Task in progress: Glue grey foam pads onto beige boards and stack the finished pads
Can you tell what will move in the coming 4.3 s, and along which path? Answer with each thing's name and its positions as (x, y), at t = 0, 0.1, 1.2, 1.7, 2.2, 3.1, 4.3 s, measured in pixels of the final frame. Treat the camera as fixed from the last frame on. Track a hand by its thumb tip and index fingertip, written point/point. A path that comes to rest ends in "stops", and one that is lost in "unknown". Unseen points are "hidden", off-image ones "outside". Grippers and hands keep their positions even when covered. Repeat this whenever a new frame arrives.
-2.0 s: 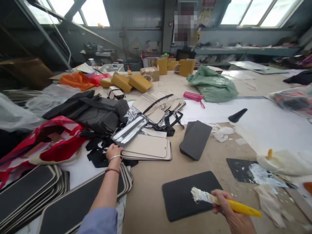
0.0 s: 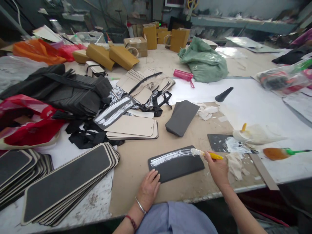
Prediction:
yellow-handled glue brush: (207, 154) (200, 159) (196, 160) (175, 175) (164, 182) (208, 167) (165, 167)
grey foam pad: (176, 164) (174, 163) (173, 164) (177, 164) (177, 164) (177, 165) (172, 159)
left hand: (157, 181)/(162, 175) (155, 178)/(159, 173) (153, 178)/(149, 169) (153, 178)/(150, 171) (150, 174)/(151, 177) (151, 176)/(152, 180) (152, 175)/(152, 176)
right hand: (205, 152)/(205, 154) (198, 158)/(197, 158) (192, 162)/(189, 159) (176, 178)/(172, 175) (164, 183)/(160, 182) (207, 167)/(205, 165) (167, 166)/(166, 166)

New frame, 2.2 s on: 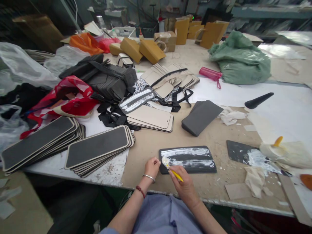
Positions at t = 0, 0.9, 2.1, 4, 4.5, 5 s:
yellow-handled glue brush: (173, 170) (222, 171) (175, 159) (238, 177) hidden hidden
grey foam pad: (187, 160) (187, 159) (183, 154) (187, 161) (169, 103) (180, 98)
left hand: (159, 162)/(159, 165) (160, 163)/(161, 167) (161, 163)/(161, 164) (164, 163)/(160, 165) (151, 113)/(149, 115) (173, 110)/(170, 108)
right hand: (173, 172)/(170, 169) (221, 170)/(218, 169) (178, 158)/(176, 158) (239, 176)/(234, 175) unknown

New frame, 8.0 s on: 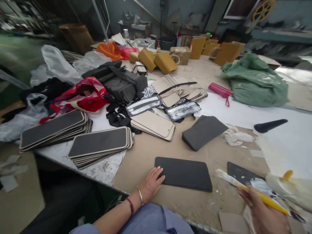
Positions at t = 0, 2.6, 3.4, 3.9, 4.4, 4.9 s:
yellow-handled glue brush: (251, 191) (179, 187) (175, 185) (194, 182) (197, 177) (200, 172)
grey foam pad: (183, 174) hidden (178, 173) (178, 172) (177, 174) (177, 175)
right hand: (237, 179)/(237, 179) (179, 188)/(176, 182) (174, 188)/(172, 183) (189, 179)/(191, 178) unknown

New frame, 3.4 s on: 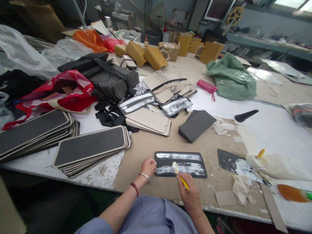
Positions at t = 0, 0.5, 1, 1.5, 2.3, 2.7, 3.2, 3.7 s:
yellow-handled glue brush: (180, 176) (195, 170) (197, 165) (199, 161) (208, 176) (172, 161) (172, 171) (210, 182)
right hand: (179, 179)/(177, 175) (192, 168)/(191, 168) unknown

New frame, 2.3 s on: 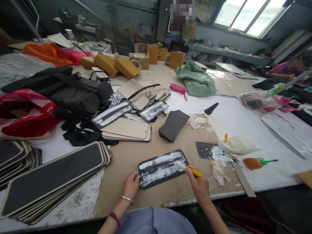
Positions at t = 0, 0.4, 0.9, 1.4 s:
yellow-handled glue brush: (188, 169) (155, 165) (156, 175) (192, 174)
right hand: (188, 170)/(187, 168) (158, 163)/(158, 163) (157, 173)/(159, 172) (190, 172)/(189, 172)

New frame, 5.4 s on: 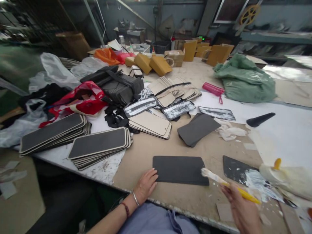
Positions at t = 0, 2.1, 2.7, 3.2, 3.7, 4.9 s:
yellow-handled glue brush: (230, 186) (223, 186) (177, 186) (155, 189) (169, 175) (208, 172)
left hand: (154, 182)/(158, 177) (147, 178)/(155, 175) (152, 166)/(152, 164) (151, 168)/(152, 169) stops
right hand: (220, 180)/(219, 180) (223, 183)/(222, 185) (175, 188)/(173, 183) (155, 194)/(151, 188) (166, 173)/(168, 172) (205, 172)/(204, 171)

